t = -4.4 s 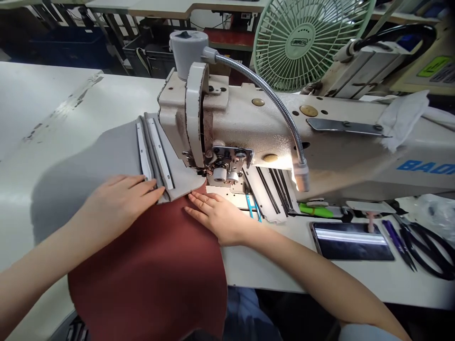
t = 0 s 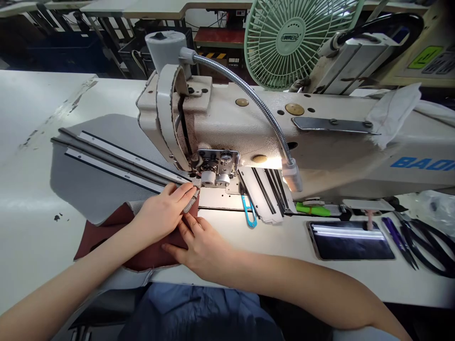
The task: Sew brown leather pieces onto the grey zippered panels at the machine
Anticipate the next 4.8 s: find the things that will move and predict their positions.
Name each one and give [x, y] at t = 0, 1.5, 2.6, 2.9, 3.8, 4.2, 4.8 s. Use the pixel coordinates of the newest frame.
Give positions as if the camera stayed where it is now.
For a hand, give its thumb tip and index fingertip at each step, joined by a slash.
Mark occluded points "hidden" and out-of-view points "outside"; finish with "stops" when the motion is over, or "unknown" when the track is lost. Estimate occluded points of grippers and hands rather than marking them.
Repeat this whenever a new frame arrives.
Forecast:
grey panel with white zipper-like strips: [112, 163] [116, 158] [117, 159] [118, 159] [119, 154] [120, 155] [116, 149]
brown leather piece with grey backing: [132, 246] [134, 221] [132, 220] [131, 218] [133, 210] [133, 211] [173, 206]
left hand: [180, 205]/[195, 190] [190, 192]/[197, 182] [189, 193]/[197, 182] [188, 192]/[194, 185] [186, 187]/[191, 189] [190, 193]/[192, 199] [166, 199]/[178, 197]
right hand: [178, 256]/[165, 242] [187, 227]/[181, 217] [190, 226]/[181, 217] [189, 227]/[179, 217] [189, 220]/[181, 211] [192, 219]/[190, 217] [173, 243]/[163, 229]

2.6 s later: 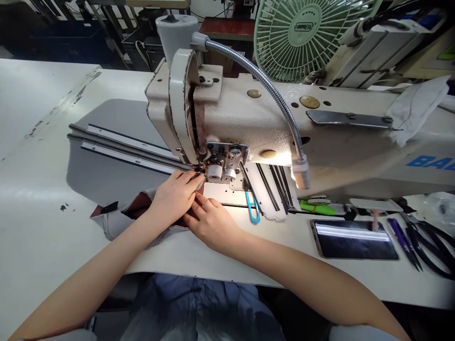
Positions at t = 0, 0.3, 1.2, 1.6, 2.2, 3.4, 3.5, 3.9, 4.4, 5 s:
grey panel with white zipper-like strips: [122, 152] [123, 152] [124, 147] [125, 147] [122, 141] [115, 118] [116, 112] [122, 107] [124, 102] [126, 108]
brown leather piece with grey backing: [136, 213] [136, 211] [138, 203] [138, 204] [178, 200] [151, 173] [150, 167] [156, 154] [154, 147] [151, 150]
left hand: [193, 188]/[201, 177] [192, 187]/[198, 180] [190, 182]/[195, 184] [194, 188]/[196, 194] [171, 193]/[183, 191] [191, 185]/[197, 191] [190, 181]/[196, 187] [192, 172]/[194, 176] [189, 161]/[198, 168] [188, 169]/[188, 170]
right hand: [193, 221]/[185, 212] [192, 221]/[183, 211] [193, 214]/[184, 205] [196, 213]/[193, 212] [177, 236]/[168, 222] [183, 221]/[183, 198] [182, 218]/[184, 195] [184, 205]/[188, 183] [184, 201]/[188, 179] [187, 199]/[182, 185]

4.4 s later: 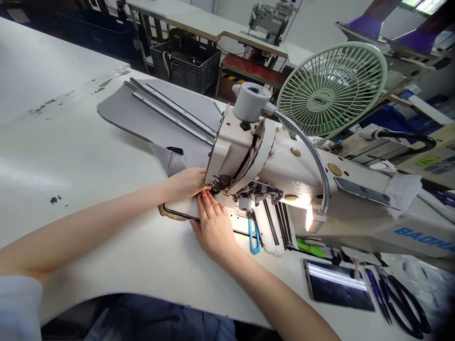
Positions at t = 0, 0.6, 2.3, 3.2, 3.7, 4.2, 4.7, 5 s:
grey panel with white zipper-like strips: [162, 116] [161, 120] [130, 189] [149, 181] [148, 179] [147, 180] [150, 183] [155, 179]
brown leather piece with grey backing: [174, 160] [171, 162] outside [84, 295] [78, 301] [58, 320] [75, 311] [96, 294]
long white strip with black edge: hidden hidden hidden hidden hidden [389, 326] [184, 314] [184, 301]
left hand: [206, 182]/[209, 188] [201, 187]/[200, 188] unknown
right hand: [191, 219]/[198, 197] [195, 219]/[192, 203] [179, 231]/[176, 220] [207, 223]/[202, 219] [265, 211]/[261, 217] outside [197, 243]/[192, 231] [197, 239]/[193, 226]

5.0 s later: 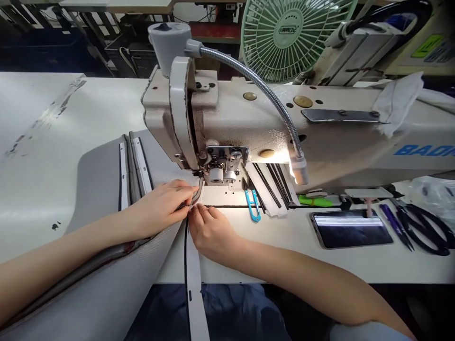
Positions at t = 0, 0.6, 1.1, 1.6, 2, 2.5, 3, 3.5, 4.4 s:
brown leather piece with grey backing: [96, 294] [88, 303] [69, 322] [79, 311] [95, 295] [93, 298] [90, 302] [94, 298] hidden
long white strip with black edge: [194, 279] [206, 273] [362, 310] [193, 285] [193, 278] [193, 278] [194, 275] [195, 274] [191, 289]
left hand: [189, 205]/[189, 208] [189, 206]/[188, 209] [190, 206]/[191, 207] [190, 205]/[192, 205] [191, 206]/[192, 208] [192, 205]/[196, 204] [193, 201]/[195, 202] [194, 196]/[189, 201] unknown
right hand: [194, 223]/[190, 212] [199, 339]/outside [288, 282]/[261, 272] [196, 221]/[190, 208] [196, 224]/[190, 211] [197, 223]/[191, 210] [199, 217]/[192, 207] [200, 214]/[193, 203] [164, 249]/[157, 231]

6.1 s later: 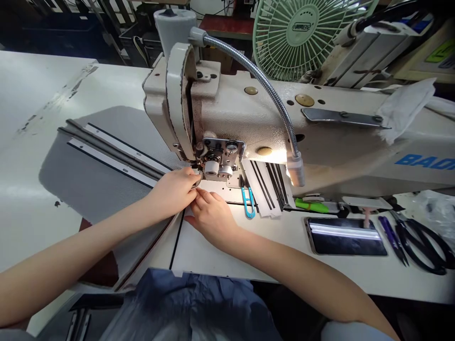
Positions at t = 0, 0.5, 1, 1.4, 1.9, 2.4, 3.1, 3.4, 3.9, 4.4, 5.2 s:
grey panel with white zipper-like strips: [110, 161] [111, 154] [116, 161] [116, 144] [118, 142] [116, 137] [123, 132] [118, 124] [119, 105] [129, 104] [125, 102]
brown leather piece with grey backing: [124, 254] [133, 238] [119, 245] [118, 225] [122, 215] [124, 212] [130, 194] [133, 182] [142, 167] [152, 155] [149, 148]
long white strip with black edge: [181, 232] [184, 220] [183, 236] [184, 222] [187, 218] hidden hidden hidden hidden hidden hidden
left hand: [192, 187]/[195, 188] [194, 185]/[196, 184] [187, 198]/[198, 185] [188, 188]/[197, 179] [189, 190]/[198, 180] [190, 188]/[195, 190] [183, 200]/[188, 197] [184, 189]/[194, 189] [189, 180]/[194, 181] [189, 178]/[197, 177] [188, 169]/[192, 168]
right hand: [184, 219]/[191, 203] [184, 227]/[191, 201] [191, 228]/[190, 229] [193, 213]/[192, 214] [195, 209]/[193, 208] [194, 211]/[193, 212] [197, 206]/[196, 205] [199, 199]/[196, 197] [203, 191]/[201, 187] [204, 188]/[198, 184] [203, 188]/[196, 186]

